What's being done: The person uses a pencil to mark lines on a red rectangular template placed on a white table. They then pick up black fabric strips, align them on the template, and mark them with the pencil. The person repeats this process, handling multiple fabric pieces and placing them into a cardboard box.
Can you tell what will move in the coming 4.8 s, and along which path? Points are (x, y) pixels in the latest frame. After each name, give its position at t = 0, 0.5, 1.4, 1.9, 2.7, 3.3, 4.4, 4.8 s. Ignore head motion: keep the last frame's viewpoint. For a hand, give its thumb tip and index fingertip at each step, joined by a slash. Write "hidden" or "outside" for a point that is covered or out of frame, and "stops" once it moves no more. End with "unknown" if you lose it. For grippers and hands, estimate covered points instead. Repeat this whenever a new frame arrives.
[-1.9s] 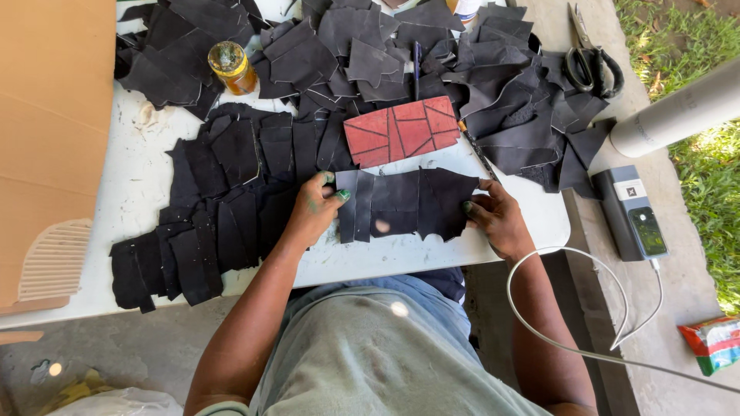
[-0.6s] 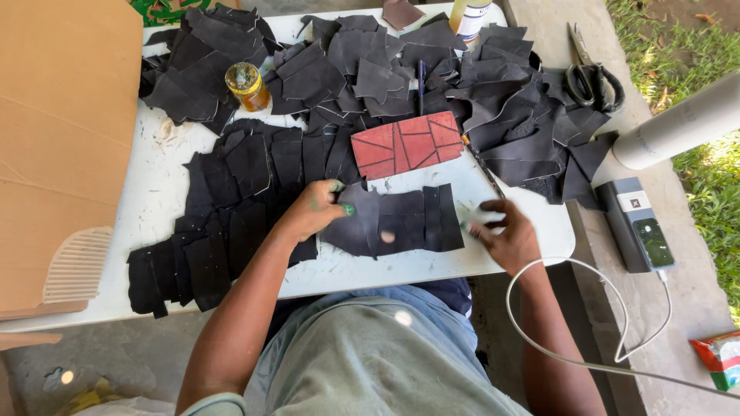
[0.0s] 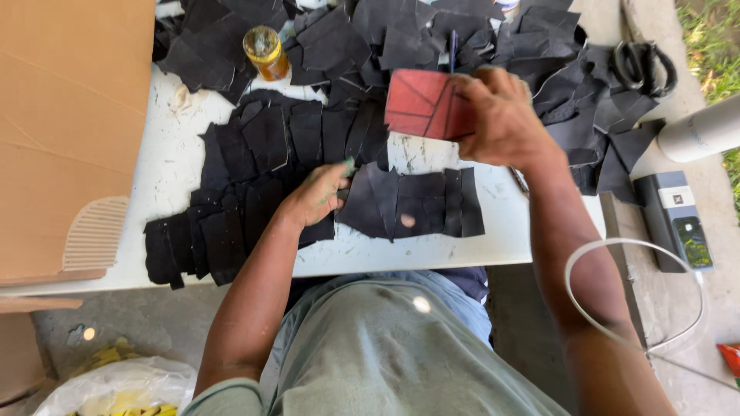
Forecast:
black patchwork fabric panel: (410, 203) (414, 209) (396, 203) (398, 202) (430, 204) (493, 155) (472, 146) (470, 142)
red rectangular template: (437, 106) (414, 197) (482, 121) (509, 110) stops
left hand: (348, 163)/(366, 173) (362, 196)/(359, 166) (343, 211)/(350, 186) (415, 181)/(417, 155) (436, 178)/(437, 168) (422, 219)/(454, 196) (458, 172)/(454, 145) (454, 171)/(446, 145)
right hand: (469, 144)/(454, 79) (480, 183)/(477, 137) (490, 152)/(522, 116) (448, 193)/(443, 180) (456, 169)/(460, 173) (516, 135)/(514, 126) (476, 175)/(472, 165) (466, 176)/(466, 165)

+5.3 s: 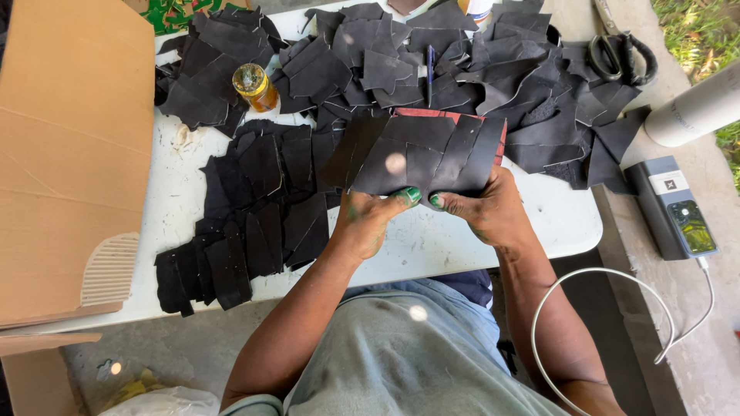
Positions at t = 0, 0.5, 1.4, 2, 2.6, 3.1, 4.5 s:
black patchwork fabric panel: (416, 155) (419, 164) (402, 193) (392, 195) (423, 207) stops
red rectangular template: (446, 120) (446, 120) (446, 120) (446, 120) (436, 142) (421, 102) (394, 206)
black pencil with orange eraser: (501, 183) (501, 183) (501, 183) (501, 183) (500, 179) (560, 181) (510, 231)
left hand: (410, 200)/(405, 171) (418, 200)/(417, 190) (413, 224)/(426, 193) (412, 223)/(426, 189) (409, 149)/(388, 130) (364, 137)/(361, 133) (364, 235)/(367, 203)
right hand: (435, 200)/(437, 185) (430, 192)/(429, 182) (421, 242)/(427, 208) (429, 221)/(433, 194) (508, 190)/(499, 168) (558, 202)/(565, 189) (503, 247)/(508, 221)

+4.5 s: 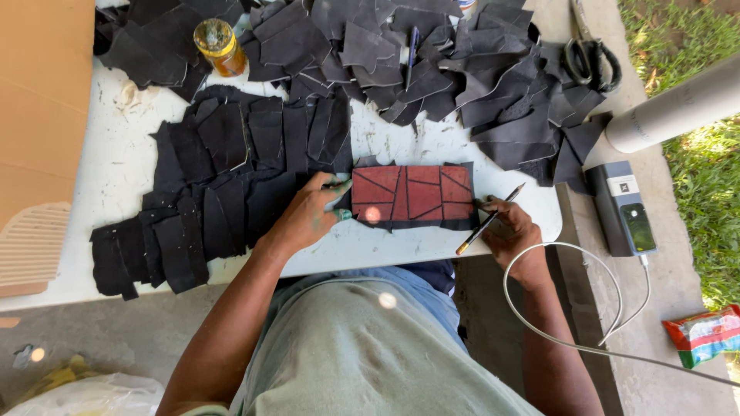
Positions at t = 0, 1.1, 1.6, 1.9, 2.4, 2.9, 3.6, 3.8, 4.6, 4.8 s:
red rectangular template: (413, 193) (417, 193) (416, 194) (417, 194) (418, 193) (419, 188) (421, 143) (425, 170) (424, 193) (424, 193)
black pencil with orange eraser: (490, 218) (494, 223) (493, 224) (495, 223) (494, 222) (494, 219) (511, 213) (512, 215) (496, 219) (495, 219)
left hand: (342, 214)/(348, 180) (345, 205)/(349, 172) (345, 200)/(353, 169) (351, 199)/(353, 169) (351, 199)/(355, 168) (374, 207)/(395, 195) (383, 195)/(388, 159) (382, 215)/(391, 185) (393, 184)/(409, 164) (395, 182)/(410, 166)
right hand: (481, 233)/(489, 208) (485, 235)/(490, 211) (485, 236)/(490, 211) (486, 235)/(493, 212) (488, 237)/(493, 211) (486, 235)/(492, 210) (499, 221)/(509, 204) (496, 222)/(508, 203) (480, 239)/(491, 210) (479, 238)/(492, 210)

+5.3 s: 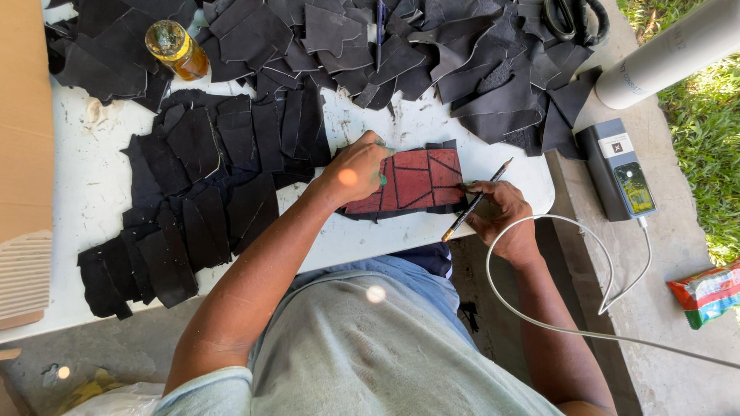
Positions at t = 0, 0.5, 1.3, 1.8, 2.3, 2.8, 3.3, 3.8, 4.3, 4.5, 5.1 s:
black pencil with orange eraser: (478, 200) (518, 172) (483, 189) (533, 133) (360, 143) (335, 159) (336, 138) (332, 145) (355, 115) (370, 118) (486, 110)
left hand: (379, 176)/(390, 152) (385, 191)/(398, 175) (413, 214)/(423, 181) (400, 195)/(418, 183) (422, 230)/(408, 193) (430, 230)/(410, 193) (426, 234)/(413, 193) (424, 233)/(412, 189) (420, 218)/(419, 180) (418, 209)/(428, 177) (413, 202)/(434, 167)
right hand: (467, 221)/(474, 191) (517, 177)/(516, 166) (466, 191)/(471, 176) (513, 127)/(497, 120) (347, 173)/(347, 165) (338, 185)/(344, 173) (336, 167)/(338, 158) (335, 166)/(340, 155) (348, 143)/(345, 136) (365, 144)/(363, 140) (468, 135)/(465, 130)

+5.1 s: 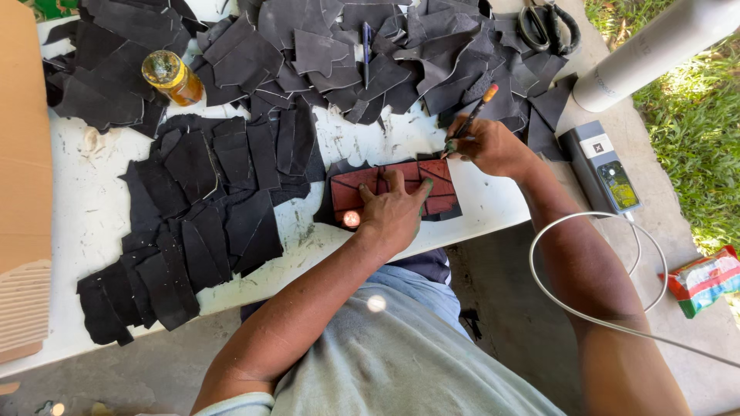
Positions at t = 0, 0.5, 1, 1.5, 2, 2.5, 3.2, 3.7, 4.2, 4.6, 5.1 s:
black pencil with orange eraser: (469, 120) (328, 136) (338, 130) (357, 126) (358, 134) (380, 125) (393, 121) (382, 125) (443, 120) (457, 117) (447, 114)
left hand: (406, 213)/(423, 177) (412, 208)/(414, 194) (411, 210)/(411, 196) (406, 214)/(419, 192) (407, 209)/(421, 184) (405, 214)/(424, 181) (415, 214)/(425, 176) (410, 214)/(425, 178) (412, 213)/(427, 181) (418, 206)/(429, 183) (418, 204)/(432, 174)
right hand: (454, 145)/(451, 141) (337, 161)/(333, 156) (339, 159)/(336, 155) (353, 158)/(351, 153) (357, 157)/(356, 153) (385, 154)/(384, 145) (391, 162)/(384, 145) (381, 154)/(376, 150) (422, 148)/(423, 145) (451, 142)/(453, 135) (444, 142)/(445, 136)

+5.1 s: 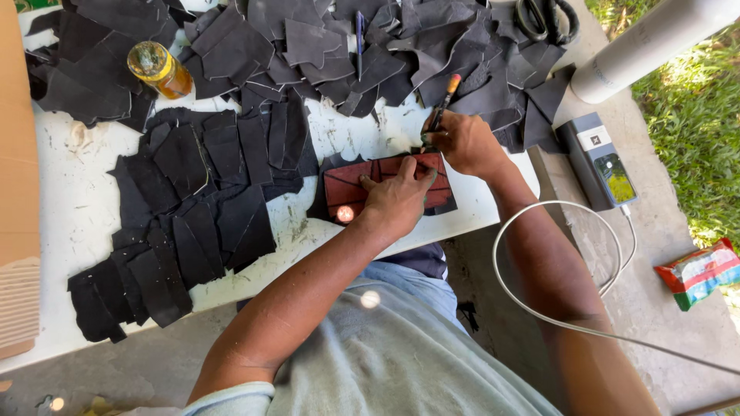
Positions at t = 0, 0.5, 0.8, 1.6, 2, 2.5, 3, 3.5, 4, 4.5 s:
black pencil with orange eraser: (439, 111) (476, 117) (491, 139) (489, 179) (484, 181) (473, 185) (484, 180) (482, 190) (476, 189) (473, 196)
left hand: (410, 202)/(425, 172) (415, 202)/(427, 173) (435, 205)/(433, 169) (432, 203)/(432, 174) (430, 203)/(431, 171) (431, 202)/(432, 171) (429, 203)/(431, 171) (425, 199)/(433, 175) (421, 198)/(430, 177) (417, 194)/(432, 175)
right hand: (436, 139)/(438, 133) (458, 139)/(457, 139) (469, 163)/(466, 162) (473, 196)/(471, 190) (466, 198)/(464, 190) (466, 199)/(461, 191) (465, 200)/(462, 195) (463, 206)/(465, 203) (455, 204)/(454, 201) (447, 209)/(443, 207)

